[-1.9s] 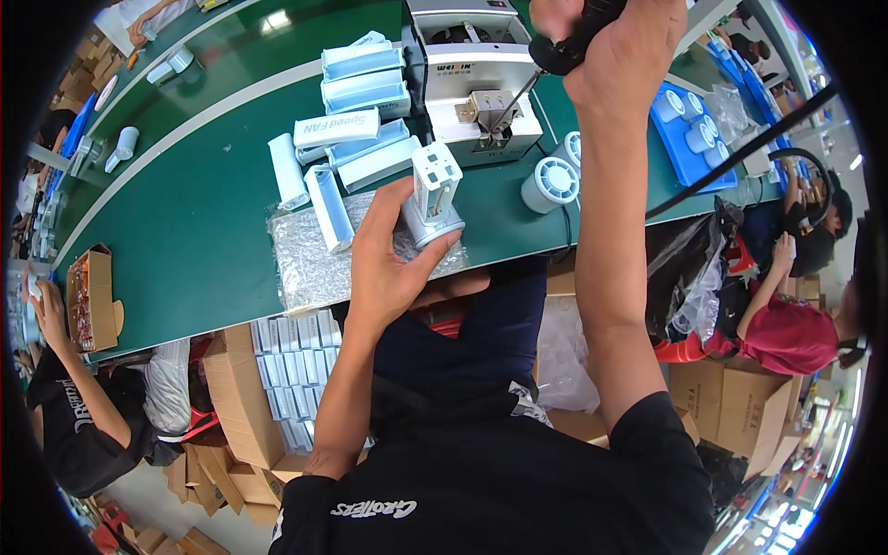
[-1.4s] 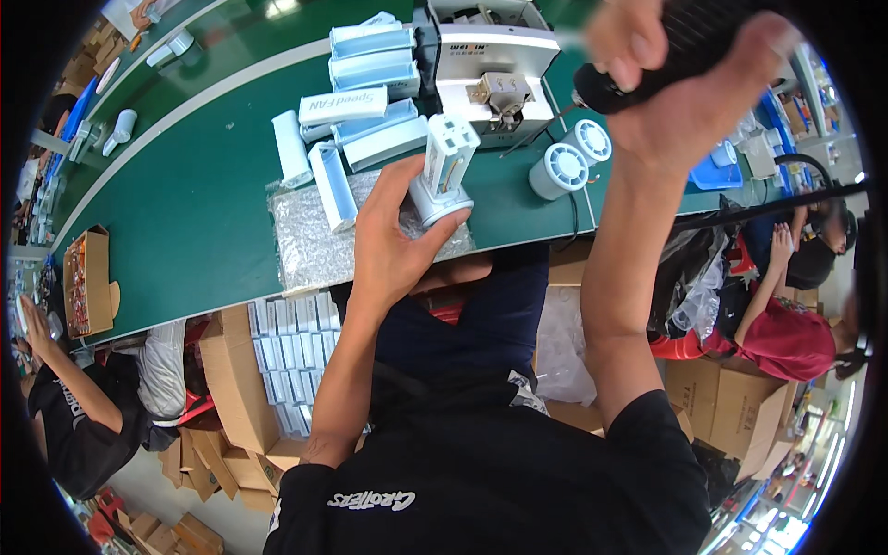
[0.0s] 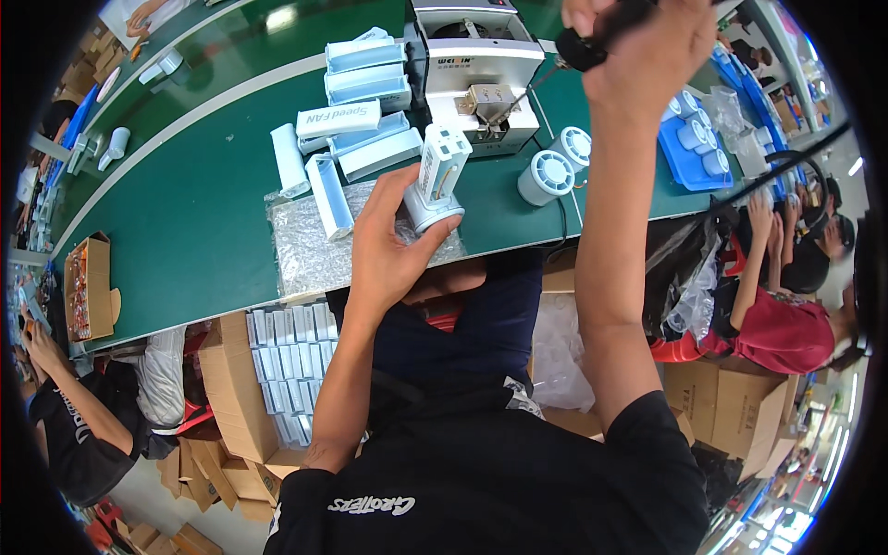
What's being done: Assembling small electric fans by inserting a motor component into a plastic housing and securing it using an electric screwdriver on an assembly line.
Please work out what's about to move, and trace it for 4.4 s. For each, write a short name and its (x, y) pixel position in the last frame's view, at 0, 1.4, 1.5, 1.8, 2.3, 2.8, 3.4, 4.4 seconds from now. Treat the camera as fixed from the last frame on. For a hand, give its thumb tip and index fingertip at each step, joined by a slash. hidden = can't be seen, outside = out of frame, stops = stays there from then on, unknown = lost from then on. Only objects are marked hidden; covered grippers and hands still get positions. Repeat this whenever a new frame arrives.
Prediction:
black electric screwdriver: (608, 28) (571, 67) (568, 67) (527, 74) (561, 58) (607, 24) (661, 57) (534, 56)
light blue handheld fan assembly: (437, 180) (440, 180) (439, 179) (437, 178) (441, 182) (438, 176) (443, 179) (443, 163)

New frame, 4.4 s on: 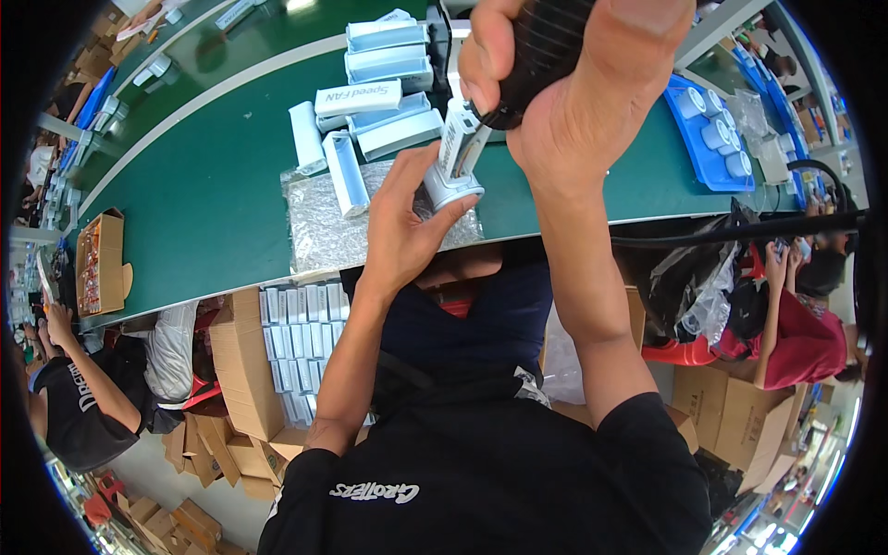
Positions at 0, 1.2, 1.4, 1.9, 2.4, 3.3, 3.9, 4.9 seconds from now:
black electric screwdriver: (541, 55) outside stops
light blue handheld fan assembly: (457, 158) (222, 62) stops
blue tray loaded with fan heads: (709, 136) (709, 136) (709, 136) (709, 136) (709, 136) (709, 95) outside outside
blue plastic tray: (569, 53) (569, 53) (569, 53) (592, 63) (588, 75) (588, 75) (588, 75) (636, 95)
left hand: (465, 202)/(438, 148) (211, 85)/(225, 82) (218, 87)/(233, 80) (229, 87)/(241, 80) (231, 88)/(243, 80) (246, 86)/(257, 82) (260, 88)/(267, 87) (259, 89)/(265, 89)
right hand: (614, 19)/outside (680, 199)/(671, 190) (667, 145)/(676, 149) (638, 105)/(620, 108) (701, 164)/(683, 155) (739, 178)/(728, 169) (581, 16)/(570, 14) (681, 128)/(683, 131)

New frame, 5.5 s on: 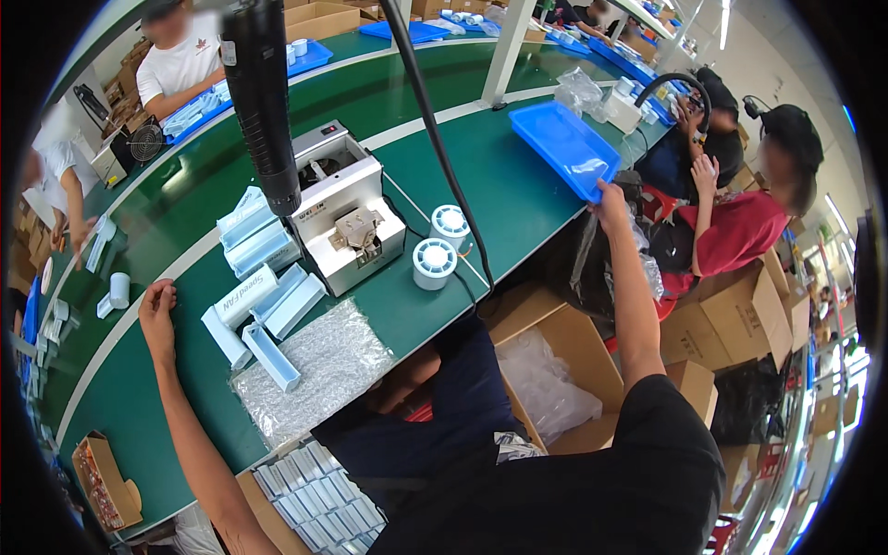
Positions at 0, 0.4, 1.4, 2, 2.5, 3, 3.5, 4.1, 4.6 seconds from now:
light blue fan handle housing: (271, 357) (271, 357) (271, 357) (273, 362) (321, 333) (326, 336) (279, 346) stops
round fan motor head: (433, 264) (433, 264) (433, 264) (430, 267) (399, 275) (418, 263) (405, 305) (357, 368) (350, 370)
left hand: (166, 285)/(171, 283) (165, 289)/(170, 287) (271, 375)/(263, 360) (295, 389)/(277, 390) (319, 364)/(293, 339) (328, 358)/(309, 338) (254, 350)/(266, 328) (245, 354)/(263, 330) (268, 328)/(269, 305)
right hand: (597, 177)/(593, 185) (589, 173)/(592, 187) (466, 336)/(465, 317) (429, 288)/(434, 249) (392, 306)/(406, 253) (429, 262)/(428, 238) (440, 307)/(422, 255) (386, 369)/(354, 328) (373, 393)/(343, 336)

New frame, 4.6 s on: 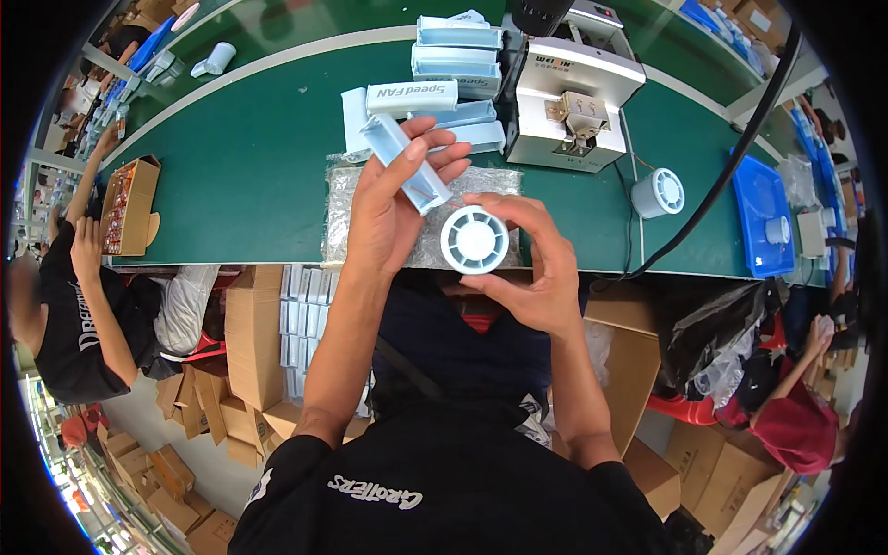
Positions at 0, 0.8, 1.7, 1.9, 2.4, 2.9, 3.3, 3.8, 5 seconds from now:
black electric screwdriver: (541, 14) (541, 14) (541, 14) (541, 14) (541, 14) (541, 14) outside (724, 83) (742, 115)
light blue fan handle housing: (405, 164) (560, 179) (556, 188) (553, 186) (549, 198) (538, 194) (517, 192) (490, 154) (508, 155)
round fan motor head: (475, 240) (525, 215) (500, 211) (502, 212) (501, 221) (494, 223) (495, 225) (484, 201) (490, 200)
left hand: (417, 139)/(430, 120) (545, 221)/(546, 168) (521, 242)/(513, 168) (525, 243)/(516, 167) (526, 251)/(519, 178) (516, 243)/(513, 178) (510, 251)/(511, 191) (504, 219)/(485, 164) (512, 220)/(495, 159)
right hand: (472, 278)/(493, 202) (542, 192)/(563, 146) (520, 205)/(566, 134) (518, 204)/(548, 141) (517, 216)/(534, 168) (671, 78)/(670, 26) outside unknown

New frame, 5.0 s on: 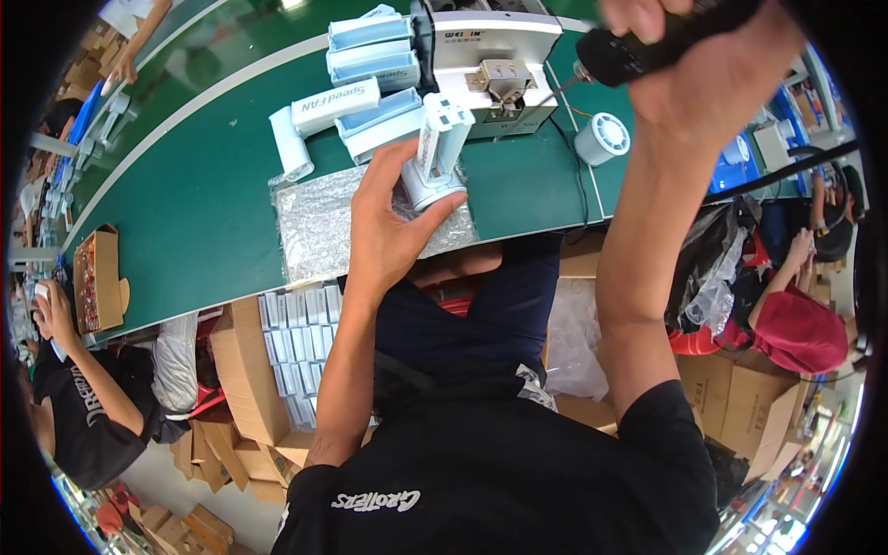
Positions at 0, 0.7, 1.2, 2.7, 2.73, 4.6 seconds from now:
black electric screwdriver: (659, 35) (574, 50) hidden (697, 31) (708, 37) (515, 51)

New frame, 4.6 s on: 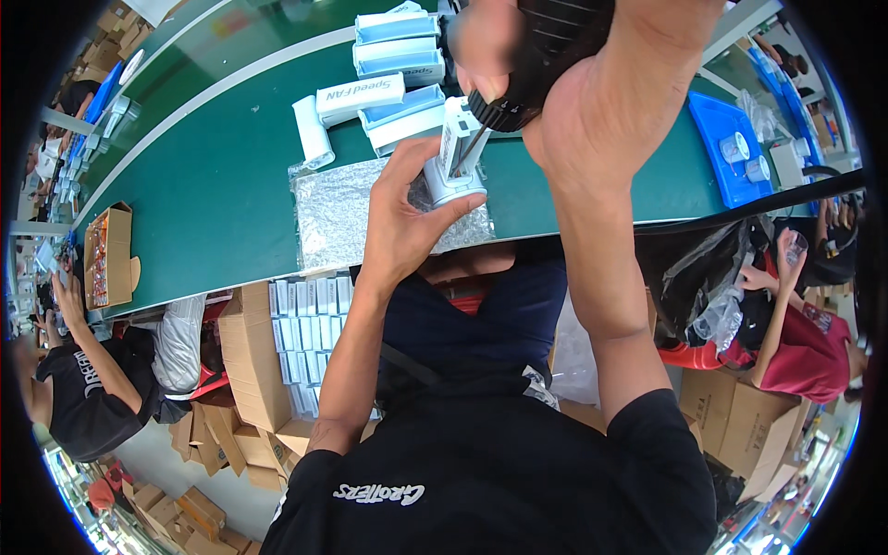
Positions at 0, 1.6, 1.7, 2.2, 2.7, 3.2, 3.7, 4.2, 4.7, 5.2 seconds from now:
black electric screwdriver: (548, 55) (679, 39) (682, 54) (578, 45) (561, 53) (521, 45) (724, 40) outside stops
light blue fan handle housing: (462, 137) (476, 133) (474, 131) (473, 130) (465, 134) (455, 130) (250, 83) outside outside outside
round fan motor head: (455, 185) (461, 182) (462, 182) (459, 183) (457, 185) (452, 178) (313, 149) (315, 17) outside outside
left hand: (481, 201)/(456, 144) (486, 200)/(459, 141) (487, 199)/(459, 140) (486, 198)/(459, 139) (485, 202)/(458, 143) (480, 197)/(455, 142) (372, 142)/(338, 106) outside/(320, 16) (331, 30)/(322, 26) (329, 111)/(330, 78)

